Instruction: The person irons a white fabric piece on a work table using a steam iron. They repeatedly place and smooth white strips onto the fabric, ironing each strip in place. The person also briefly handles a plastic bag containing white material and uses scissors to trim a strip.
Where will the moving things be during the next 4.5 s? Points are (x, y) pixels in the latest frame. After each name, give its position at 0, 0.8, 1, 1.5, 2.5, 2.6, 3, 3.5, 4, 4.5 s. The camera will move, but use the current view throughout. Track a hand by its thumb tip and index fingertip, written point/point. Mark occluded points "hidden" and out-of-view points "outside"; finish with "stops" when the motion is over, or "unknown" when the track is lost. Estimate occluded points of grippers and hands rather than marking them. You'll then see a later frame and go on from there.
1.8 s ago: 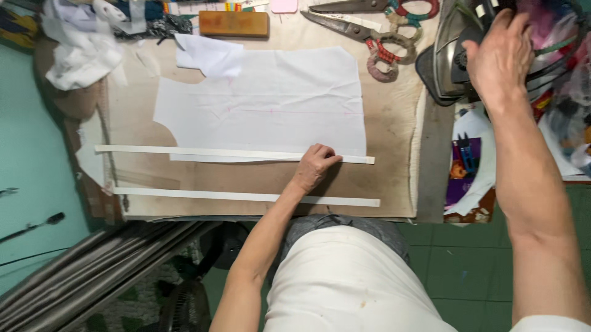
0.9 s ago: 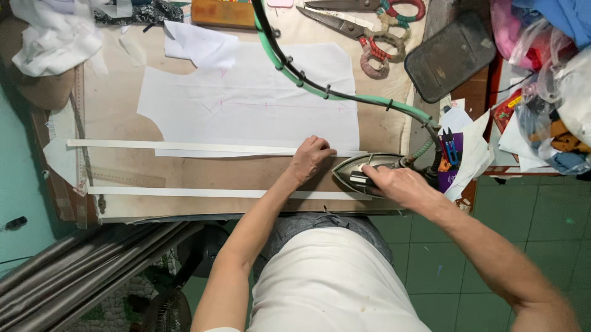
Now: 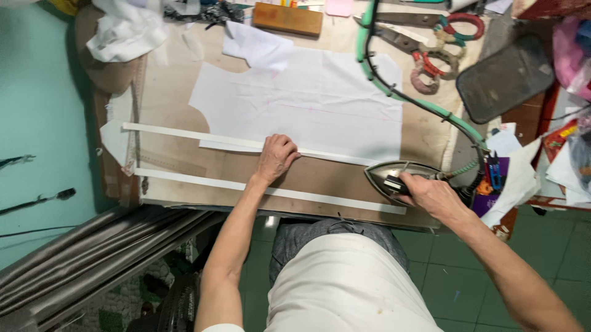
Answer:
steam iron with green hose: (409, 184) (371, 175) (354, 172) (326, 166) (279, 156) (277, 156) (275, 157) (271, 155) (276, 156) (262, 153)
left hand: (300, 153)/(293, 152) (295, 150)/(293, 148) (293, 148)/(294, 145) (267, 152)/(262, 145) (242, 143)/(236, 137) (225, 141)/(217, 136) (207, 137)/(199, 136) (202, 132)/(200, 131) stops
right hand: (398, 198)/(403, 180) (365, 190)/(366, 173) (345, 187)/(347, 169) (317, 181)/(319, 165) (269, 169)/(273, 155) (268, 169)/(272, 154) (267, 168)/(271, 154) (264, 167)/(267, 153) (269, 167)/(272, 153) (255, 163)/(258, 150)

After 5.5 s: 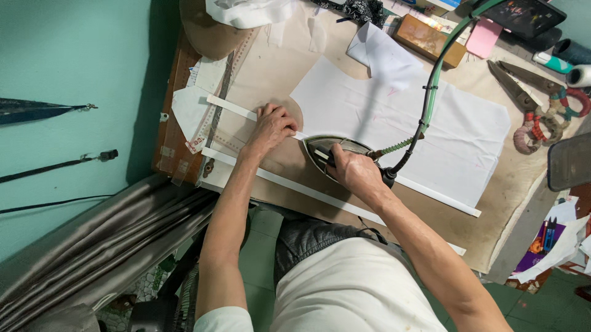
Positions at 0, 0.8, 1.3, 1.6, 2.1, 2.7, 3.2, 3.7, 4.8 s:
steam iron with green hose: (344, 160) (330, 156) (323, 148) (328, 147) (389, 185) (520, 259) outside outside outside
long white strip: (337, 152) (339, 152) (350, 161) (350, 161) (350, 161) (345, 157) (381, 170) (410, 177) (399, 175)
short clear plastic ruler: (242, 150) (242, 150) (247, 158) (243, 149) (292, 145) (386, 186) (437, 214) (414, 224) (425, 231)
white fabric garment panel: (397, 132) (399, 132) (413, 133) stops
left hand: (295, 134)/(293, 132) (290, 127)/(292, 127) (261, 164)/(260, 163) (253, 157)/(247, 162) (329, 153)/(336, 151) (418, 198)/(428, 198) (473, 222)/(489, 224) (434, 218)/(441, 219) (414, 183)/(415, 183)
right hand: (329, 169)/(337, 155) (311, 163)/(321, 151) (308, 149)/(307, 145) (310, 146)/(307, 144) (363, 183)/(366, 179) (497, 244)/(503, 242) outside outside (483, 210)/(480, 209)

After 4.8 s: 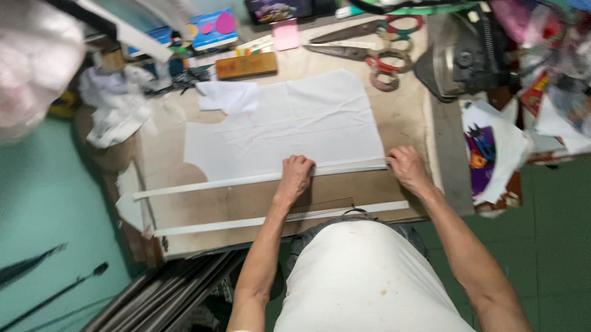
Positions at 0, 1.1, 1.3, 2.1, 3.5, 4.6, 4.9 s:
long white strip: (263, 178) (267, 164) (270, 163) (265, 172) (262, 173) (260, 171) (259, 169)
left hand: (311, 169)/(314, 168) (263, 170)/(260, 164) (259, 167)/(257, 167) (209, 175)/(204, 175) (347, 162)/(347, 162) (355, 161)/(359, 161) (354, 160)/(359, 160)
right hand: (387, 157)/(387, 157) (396, 153)/(394, 146) (396, 146)/(397, 149) (386, 159)/(391, 158) (373, 158)/(374, 156) (381, 155)/(379, 153) (385, 148)/(384, 146)

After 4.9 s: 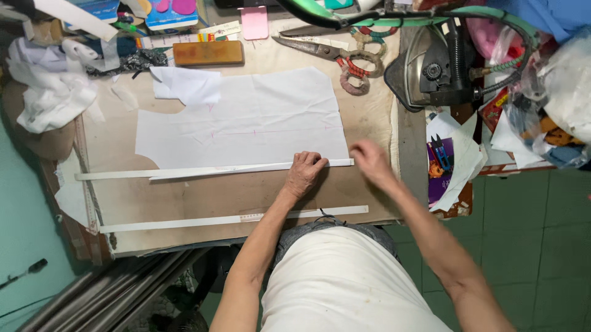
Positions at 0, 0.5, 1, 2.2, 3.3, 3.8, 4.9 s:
steam iron with green hose: (438, 66) (434, 67) (384, 170) (358, 173) (317, 169) (271, 171) (229, 173)
long white strip: (216, 170) (211, 172) (207, 173) (196, 174) (194, 172) (193, 172) (179, 173)
white fabric garment panel: (246, 124) (240, 126) (239, 127) (231, 132) (227, 125) (224, 125) (210, 134)
left hand: (320, 162)/(325, 163) (319, 165)/(324, 161) (321, 164)/(325, 164) (271, 164)/(264, 165) (238, 164)/(232, 164) (218, 167)/(212, 166) (178, 169)/(175, 169)
right hand: (351, 152)/(350, 150) (438, 52)/(461, 42) (385, 173)/(389, 160) (349, 187)/(362, 172) (316, 183)/(317, 171) (266, 187)/(266, 169) (225, 188)/(227, 174)

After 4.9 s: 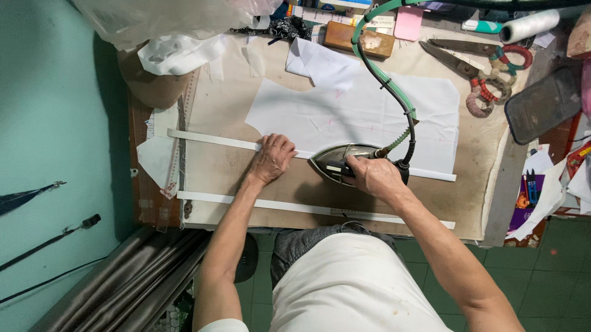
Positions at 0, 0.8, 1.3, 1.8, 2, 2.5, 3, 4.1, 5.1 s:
steam iron with green hose: (355, 166) (332, 162) (317, 160) (311, 157) (309, 157) (300, 154) (284, 151) (351, 163) (480, 198)
long white strip: (308, 155) (307, 155) (309, 155) (307, 154) (306, 155) (309, 154) (322, 156) stops
short clear plastic ruler: (366, 213) (366, 213) (366, 213) (366, 213) (366, 213) (366, 213) hidden (271, 157) (380, 168)
left hand: (295, 151)/(290, 150) (275, 146)/(273, 147) (268, 145)/(265, 146) (257, 164)/(264, 149) (264, 169)/(263, 148) (262, 167)/(253, 149) (353, 216)/(366, 205) (282, 167)/(290, 159) (392, 170)/(409, 171)
right hand: (346, 180)/(352, 167) (322, 175)/(328, 161) (306, 173)/(314, 159) (299, 170)/(306, 154) (296, 169)/(301, 153) (279, 166)/(288, 151) (266, 163)/(271, 147) (336, 172)/(338, 158) (469, 185)/(486, 189)

